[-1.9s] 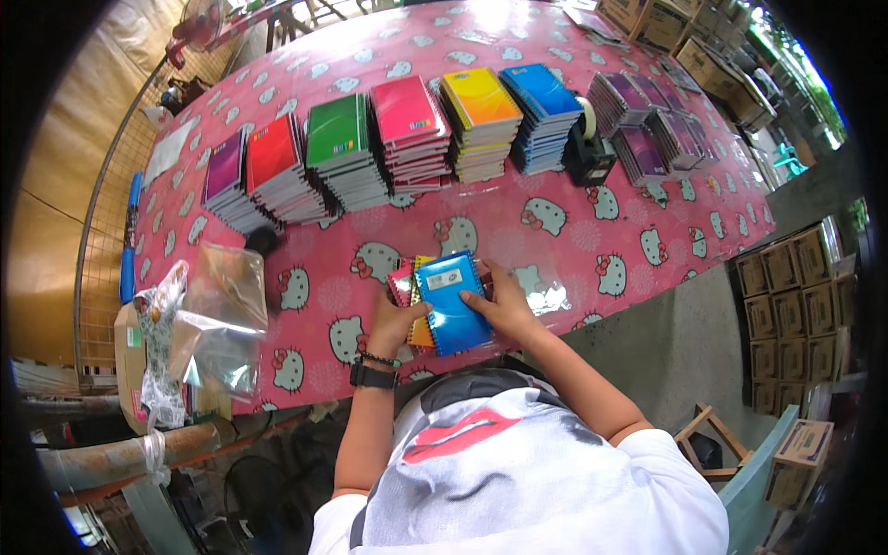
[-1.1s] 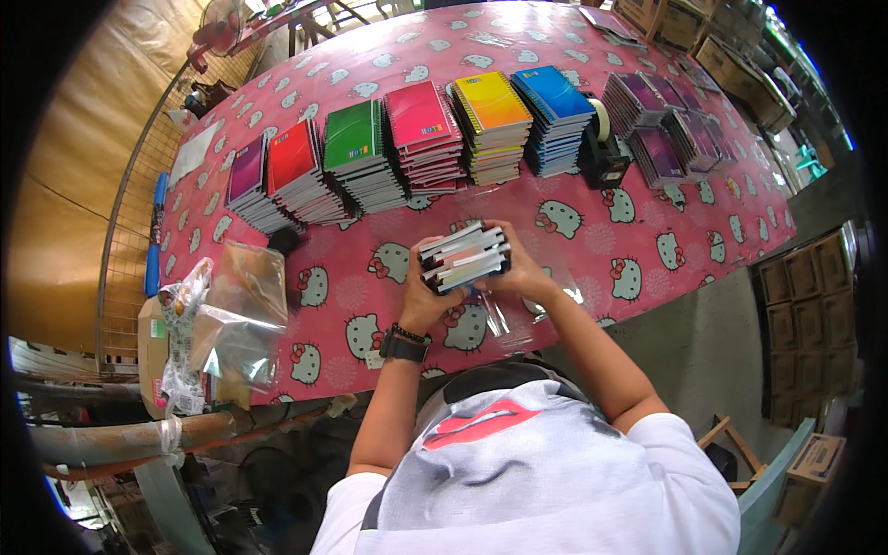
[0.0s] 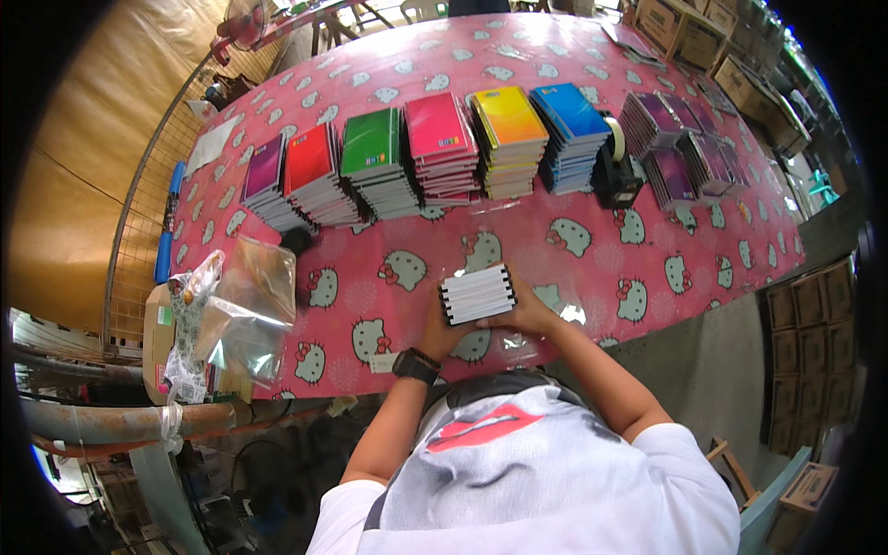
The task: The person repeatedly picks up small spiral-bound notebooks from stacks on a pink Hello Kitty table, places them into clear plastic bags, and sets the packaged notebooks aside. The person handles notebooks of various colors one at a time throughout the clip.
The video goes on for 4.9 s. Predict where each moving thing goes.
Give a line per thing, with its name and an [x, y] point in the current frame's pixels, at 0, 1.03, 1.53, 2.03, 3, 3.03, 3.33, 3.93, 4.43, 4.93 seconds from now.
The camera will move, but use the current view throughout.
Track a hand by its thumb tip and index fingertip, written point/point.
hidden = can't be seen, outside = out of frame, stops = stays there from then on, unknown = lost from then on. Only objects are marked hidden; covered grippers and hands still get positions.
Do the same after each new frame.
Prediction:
bundle of small spiral notebooks: [477, 296] [472, 273] [448, 262] [442, 270] [463, 272] [462, 273] [462, 272] [464, 275] [463, 273] [474, 272]
clear plastic wrapping sheet: [516, 284] [525, 269] [467, 279] [455, 273] [468, 275] [463, 275] [469, 271] [462, 287] [467, 284] [480, 279]
left hand: [484, 323]/[460, 282] [459, 274]/[452, 266] [437, 267]/[439, 267] [440, 268]/[432, 258] [462, 271]/[445, 262] [462, 272]/[444, 262] [456, 278]/[441, 270] [445, 272]/[444, 270] [433, 275]/[446, 277] [392, 297]/[388, 290]
right hand: [483, 321]/[489, 266] [521, 271]/[523, 246] [465, 327]/[452, 311] [616, 403]/[607, 397] [514, 280]/[508, 263] [499, 276]/[492, 256] [479, 244]/[480, 219] [478, 289]/[492, 263] [479, 288]/[477, 251] [483, 286]/[478, 250]

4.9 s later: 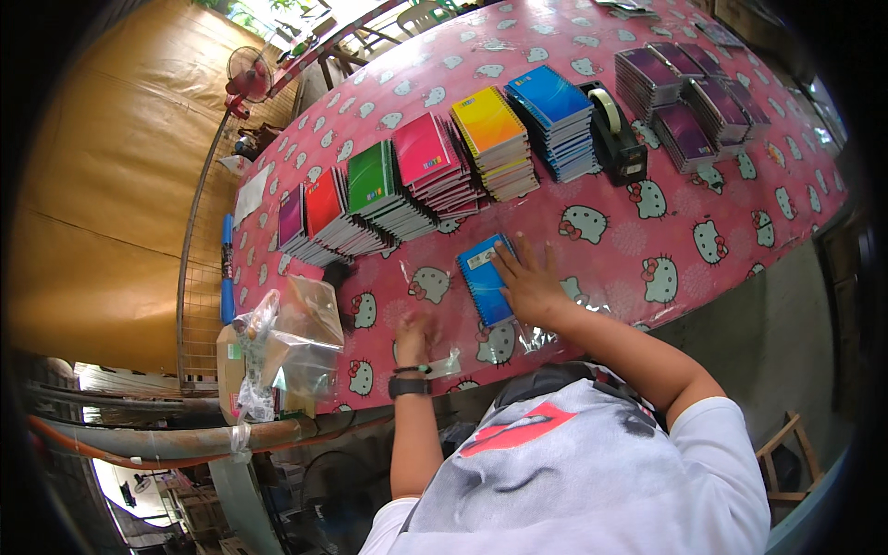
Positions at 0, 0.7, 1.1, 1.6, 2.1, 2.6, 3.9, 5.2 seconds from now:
left hand: [426, 312]/[423, 306] [430, 321]/[411, 311] [483, 302]/[462, 274] [496, 298]/[476, 264] [507, 296]/[489, 256] [506, 296]/[487, 256] [486, 314]/[457, 279] [453, 300]/[440, 267]
right hand: [504, 290]/[493, 257] [482, 278]/[490, 278] [509, 299]/[488, 285] [505, 316]/[489, 259] [518, 314]/[513, 240] [632, 133]/[640, 121] [540, 300]/[519, 248] [553, 275]/[551, 245]

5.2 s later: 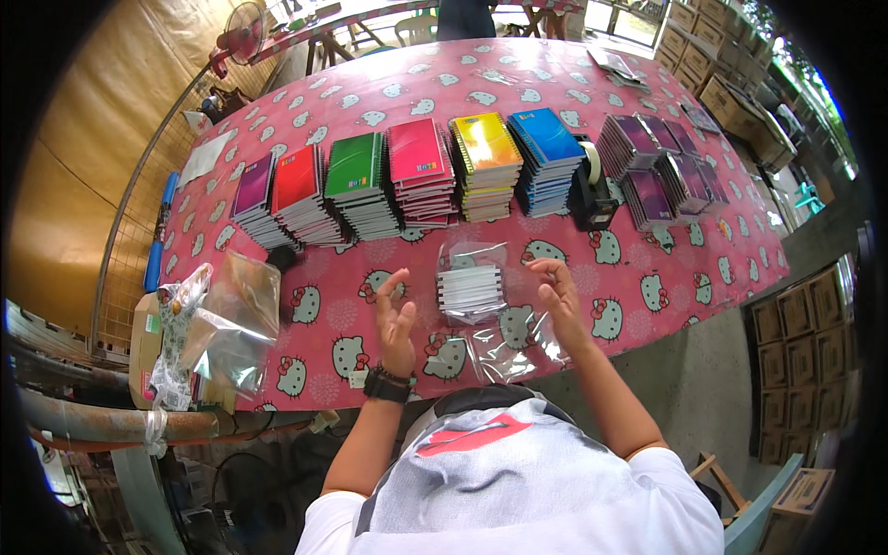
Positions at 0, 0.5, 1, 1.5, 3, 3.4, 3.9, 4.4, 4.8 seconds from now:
left hand: [421, 307]/[412, 272] [437, 345]/[451, 296] [449, 333]/[457, 296] [413, 321]/[424, 290] [439, 336]/[473, 300] [443, 340]/[474, 300] [456, 327]/[462, 287] [470, 320]/[442, 251] [460, 314]/[463, 295]
right hand: [524, 298]/[524, 271] [507, 345]/[476, 311] [511, 348]/[472, 312] [510, 348]/[470, 313] [606, 225]/[605, 233] [492, 267]/[502, 270] [500, 319]/[505, 301] [474, 278]/[474, 271] [482, 315]/[481, 289]

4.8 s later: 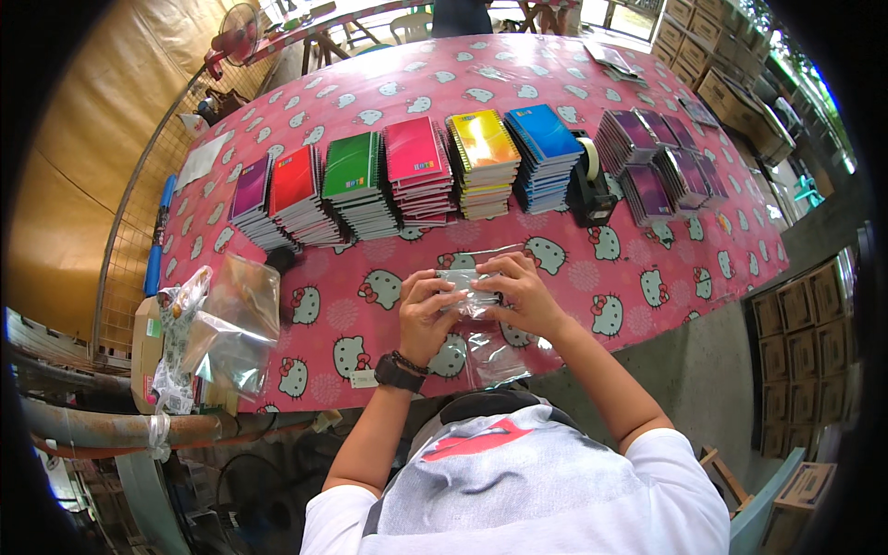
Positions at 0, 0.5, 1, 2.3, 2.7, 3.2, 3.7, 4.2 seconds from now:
bundle of small spiral notebooks: [469, 293] [465, 293] [463, 297] [469, 294] [468, 292] [485, 294] [503, 298] [500, 291]
clear plastic wrapping sheet: [469, 290] [465, 292] [463, 295] [468, 292] [467, 291] [487, 287] [503, 291] [500, 285]
left hand: [459, 311]/[462, 292] [448, 291]/[411, 261] [486, 333]/[472, 287] [494, 334]/[475, 283] [478, 324]/[469, 259] [490, 324]/[452, 251] [500, 325]/[465, 255] [469, 323]/[447, 268]
right hand: [481, 312]/[479, 286] [461, 279]/[470, 271] [596, 189]/[599, 185] [464, 280]/[481, 254] [515, 267]/[525, 265] [520, 317]/[512, 265] [516, 323]/[519, 262] [545, 316]/[543, 278]

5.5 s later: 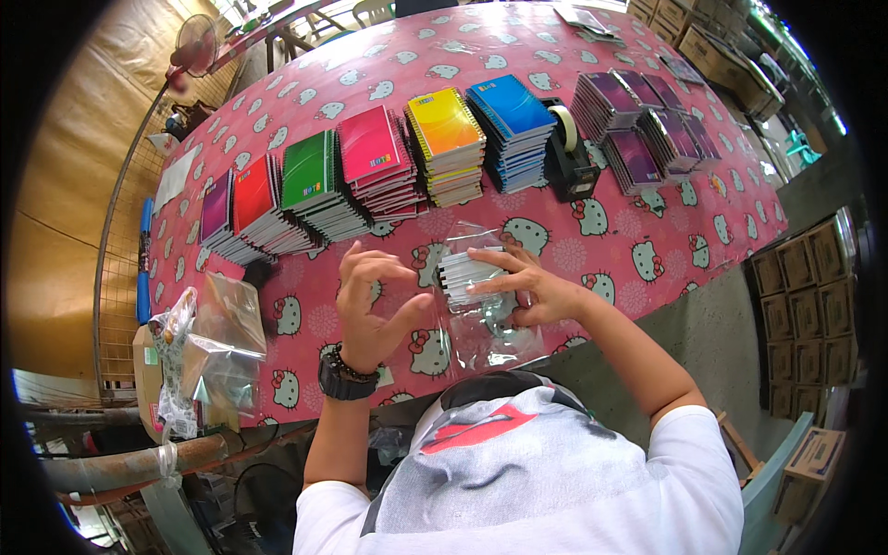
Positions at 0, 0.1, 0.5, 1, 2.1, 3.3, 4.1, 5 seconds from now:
left hand: [420, 297]/[414, 278] [411, 308]/[416, 283] [439, 327]/[470, 285] [452, 296]/[431, 258] [477, 339]/[475, 283] [457, 333]/[458, 273] [469, 269]/[463, 250] [483, 269]/[483, 253]
right hand: [517, 324]/[470, 296] [516, 326]/[469, 297] [522, 339]/[470, 303] [503, 330]/[467, 301] [548, 222]/[533, 198] [527, 276]/[538, 248] [487, 263]/[486, 245] [472, 223]/[471, 224]

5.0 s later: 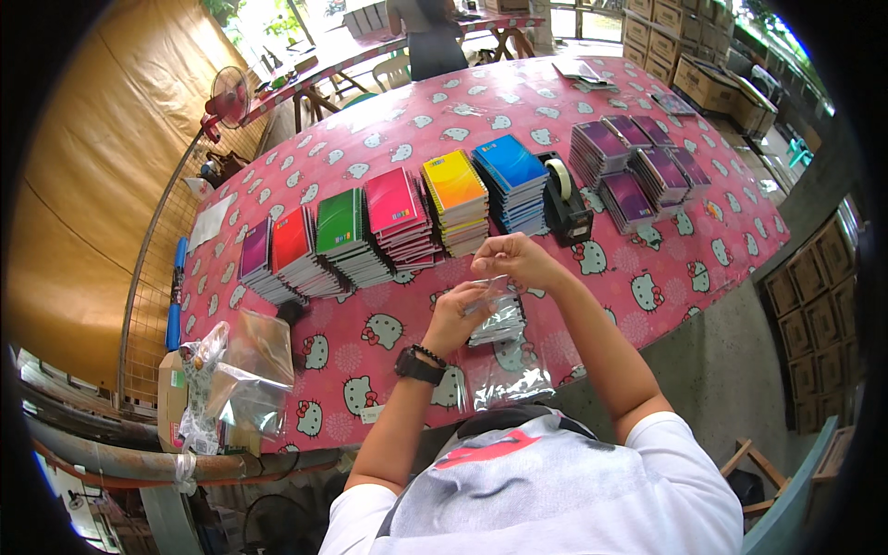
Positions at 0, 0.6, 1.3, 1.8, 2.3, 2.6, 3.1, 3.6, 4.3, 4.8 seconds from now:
bundle of small spiral notebooks: [493, 318] [492, 322] [488, 312] [486, 316] [490, 315] [487, 315] [492, 314] [485, 316] [493, 311] [583, 264]
clear plastic wrapping sheet: [493, 305] [492, 314] [487, 306] [485, 314] [490, 313] [486, 313] [492, 312] [484, 314] [493, 310] [583, 264]
left hand: [492, 306]/[493, 293] [486, 325]/[489, 299] [477, 298]/[470, 270] [490, 330]/[487, 307] [480, 300]/[439, 264] [492, 330]/[479, 298] [512, 352]/[501, 309] [507, 355]/[500, 310] [493, 346]/[445, 292] [566, 264]/[542, 247]
right hand: [480, 264]/[480, 265] [489, 298]/[484, 283] [500, 299]/[490, 283] [497, 330]/[492, 309] [488, 306]/[493, 291] [489, 298]/[489, 292] [585, 203]/[589, 205] [544, 260]/[542, 263] [515, 295]/[522, 295] [567, 308]/[615, 247]

